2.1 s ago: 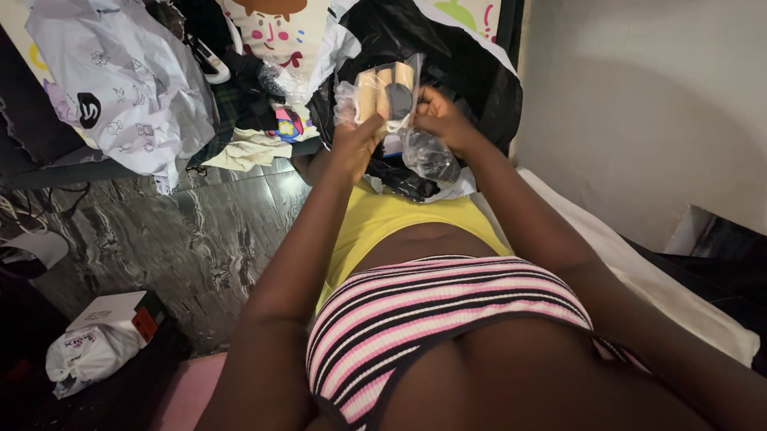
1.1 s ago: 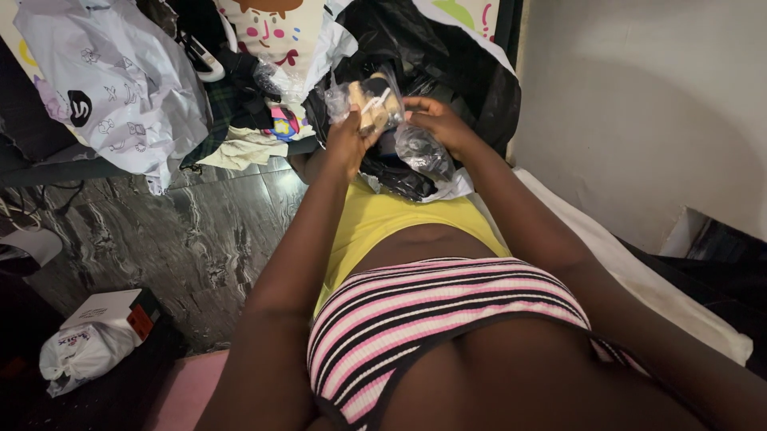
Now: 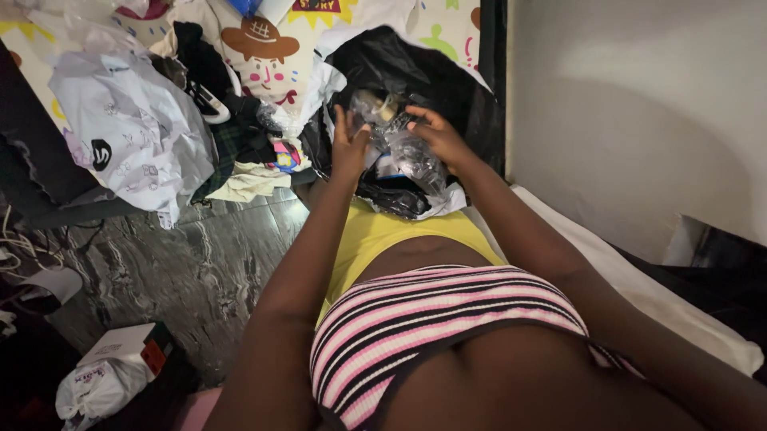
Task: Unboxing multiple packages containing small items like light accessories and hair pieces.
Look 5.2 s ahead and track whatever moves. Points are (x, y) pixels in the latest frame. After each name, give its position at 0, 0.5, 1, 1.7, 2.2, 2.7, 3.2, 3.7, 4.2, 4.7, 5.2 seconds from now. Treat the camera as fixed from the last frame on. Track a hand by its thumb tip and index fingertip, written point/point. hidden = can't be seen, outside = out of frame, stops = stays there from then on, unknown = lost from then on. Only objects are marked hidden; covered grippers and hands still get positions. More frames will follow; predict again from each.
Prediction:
clear zip bag of black accessories: (413, 156) (403, 148) (386, 126) (354, 125) (385, 87) (378, 101) (357, 107) (322, 120) (303, 154) (302, 169) (322, 167)
large black-lined mailer bag: (407, 110) (407, 110) (407, 110) (402, 119) (443, 372) stops
left hand: (367, 127)/(344, 109) (379, 124)/(376, 112) (376, 139)/(372, 130) (346, 141)/(341, 137) (364, 98)/(364, 92) (368, 129)/(350, 102) (333, 146)/(321, 125) (321, 183)/(282, 122) (289, 187)/(266, 157) (290, 221)/(247, 168) (293, 196)/(268, 158)
right hand: (411, 125)/(405, 110) (412, 116)/(404, 113) (419, 106)/(418, 109) (425, 114)/(439, 95) (434, 83)/(432, 62) (407, 123)/(411, 106) (405, 117)/(409, 104) (375, 139)/(392, 122) (344, 221)/(337, 125) (353, 166)/(364, 115) (350, 156)/(354, 119)

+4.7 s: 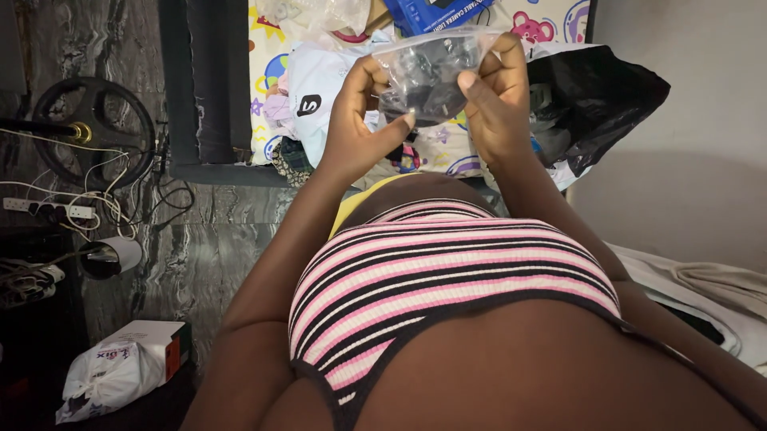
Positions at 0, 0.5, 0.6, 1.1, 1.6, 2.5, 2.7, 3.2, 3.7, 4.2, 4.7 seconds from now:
clear zip bag of black accessories: (428, 78) (434, 93) (436, 99) (397, 109) (403, 108) (402, 127) (395, 122) (391, 112) (395, 110) (394, 112) (414, 111)
left hand: (410, 120)/(392, 69) (413, 106)/(399, 77) (420, 114)/(409, 85) (367, 98)/(377, 92) (375, 102)/(383, 95) (391, 115)/(389, 106) (377, 109)/(377, 99) (360, 105)/(368, 95) (385, 119)/(370, 96) (381, 116)/(364, 92) (404, 129)/(393, 99)
right hand: (465, 79)/(478, 43) (455, 89)/(460, 65) (451, 90)/(456, 73) (422, 132)/(440, 115) (432, 116)/(448, 71) (428, 115)/(433, 102) (429, 114)/(426, 96) (420, 127)/(423, 116) (457, 105)/(428, 107) (433, 144)/(417, 106) (421, 138)/(424, 109)

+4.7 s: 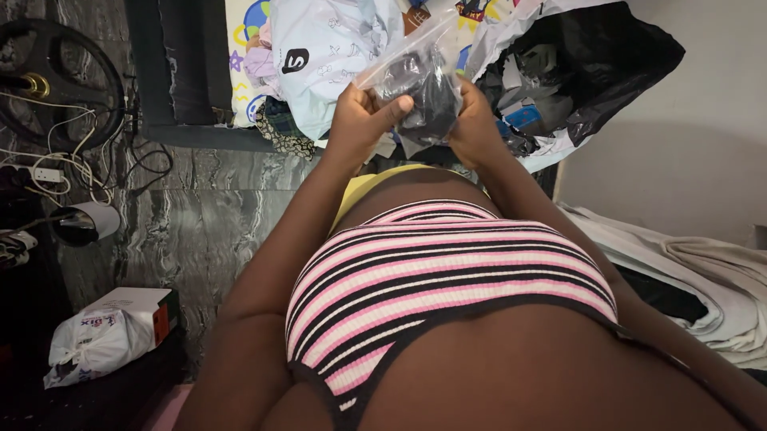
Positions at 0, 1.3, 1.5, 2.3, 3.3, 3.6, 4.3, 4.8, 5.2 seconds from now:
clear zip bag of black accessories: (417, 84) (419, 77) (411, 74) (410, 80) (416, 100) (416, 116) (487, 105) (500, 92) (479, 72)
left hand: (407, 105)/(394, 69) (408, 106)/(379, 61) (402, 103)/(367, 60) (388, 94)/(364, 57) (401, 116)/(390, 77) (411, 121)/(402, 91) (486, 119)/(475, 109) (494, 122)/(484, 78) (465, 83)/(455, 68)
right hand: (423, 114)/(427, 81) (430, 103)/(428, 76) (448, 85)/(429, 67) (439, 91)/(435, 81) (439, 109)/(437, 75) (424, 126)/(424, 95) (508, 105)/(499, 102) (508, 96)/(518, 78) (507, 86)/(504, 53)

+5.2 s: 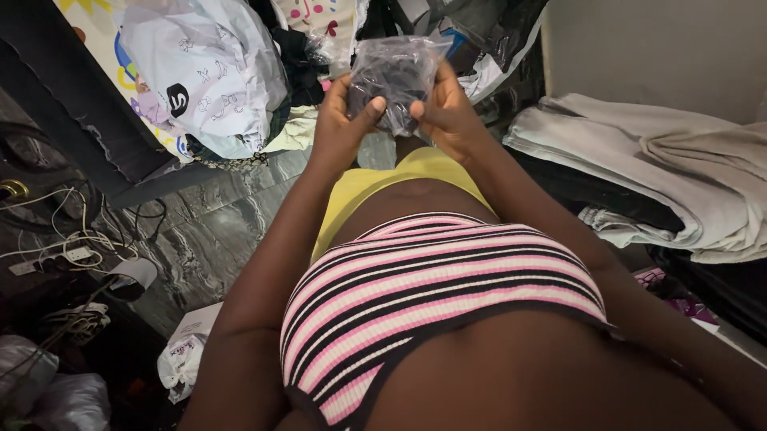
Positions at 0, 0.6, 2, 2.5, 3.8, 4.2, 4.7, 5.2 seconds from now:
clear zip bag of black accessories: (392, 84) (391, 91) (406, 100) (403, 100) (451, 4) outside hidden hidden
left hand: (380, 101)/(368, 78) (385, 118)/(381, 94) (377, 135)/(374, 104) (378, 126)/(364, 73) (392, 7)/outside (416, 47)/(416, 39) (338, 103)/(338, 100) (260, 160)/(245, 143)
right hand: (420, 106)/(414, 50) (424, 101)/(413, 56) (435, 84)/(419, 67) (421, 104)/(417, 64) (472, 3)/(458, 7) (440, 11)/(424, 9) (343, 77)/(338, 74) (255, 117)/(278, 77)

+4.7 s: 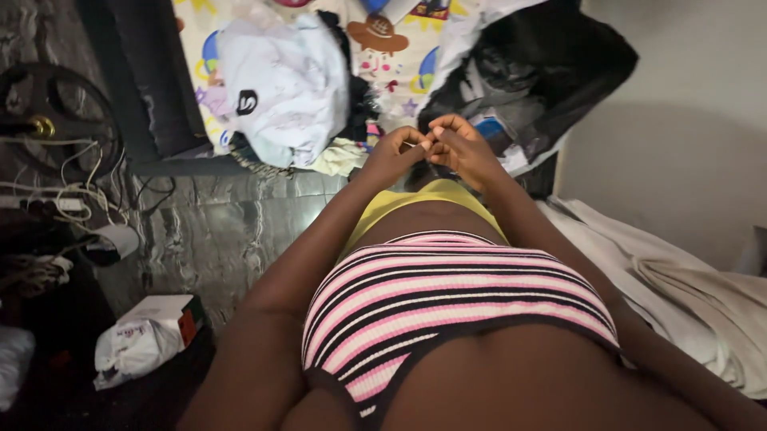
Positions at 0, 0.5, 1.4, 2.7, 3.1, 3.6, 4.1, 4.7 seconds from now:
white printed mailer bag: (285, 89) (285, 89) (304, 140) (276, 126) (304, 129) (315, 129) (325, 152) (325, 160)
left hand: (426, 147)/(424, 145) (340, 173)/(332, 155) (277, 177)/(285, 169) (202, 135)/(229, 122) (260, 142)/(246, 121) (269, 144)/(268, 126) (330, 190)/(310, 145) (321, 184)/(309, 173)
right hand: (440, 128)/(434, 125) (350, 138)/(372, 114) (333, 202)/(323, 183) (336, 131)/(335, 89) (352, 127)/(347, 103) (361, 129)/(349, 101) (332, 180)/(325, 172) (331, 187)/(325, 179)

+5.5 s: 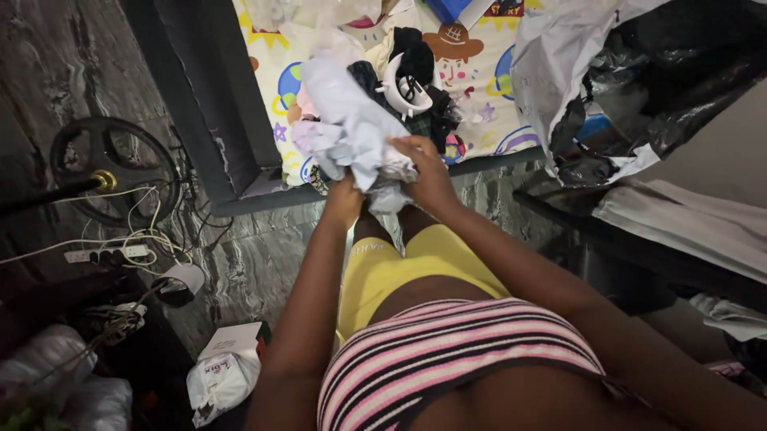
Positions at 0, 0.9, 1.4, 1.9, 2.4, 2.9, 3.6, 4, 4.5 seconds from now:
white printed mailer bag: (354, 134) (371, 107) (373, 98) (366, 92) stops
small black fabric piece: (441, 117) (441, 117) (441, 117) (441, 117) (449, 109) (444, 124) (443, 143) (441, 153) (449, 151)
left hand: (360, 183)/(364, 161) (354, 152)/(353, 130) (420, 137)/(434, 115) (463, 126)/(458, 110) (457, 122)/(447, 115) (457, 106)/(456, 113) (461, 127)/(463, 120) (462, 143)/(458, 143) (457, 141)/(441, 124)
right hand: (398, 189)/(389, 139) (375, 174)/(379, 144) (434, 123)/(433, 120) (442, 110)/(447, 98) (467, 113)/(471, 100) (482, 116)/(488, 113) (479, 115)/(471, 109) (460, 132)/(458, 128) (471, 134)/(459, 134)

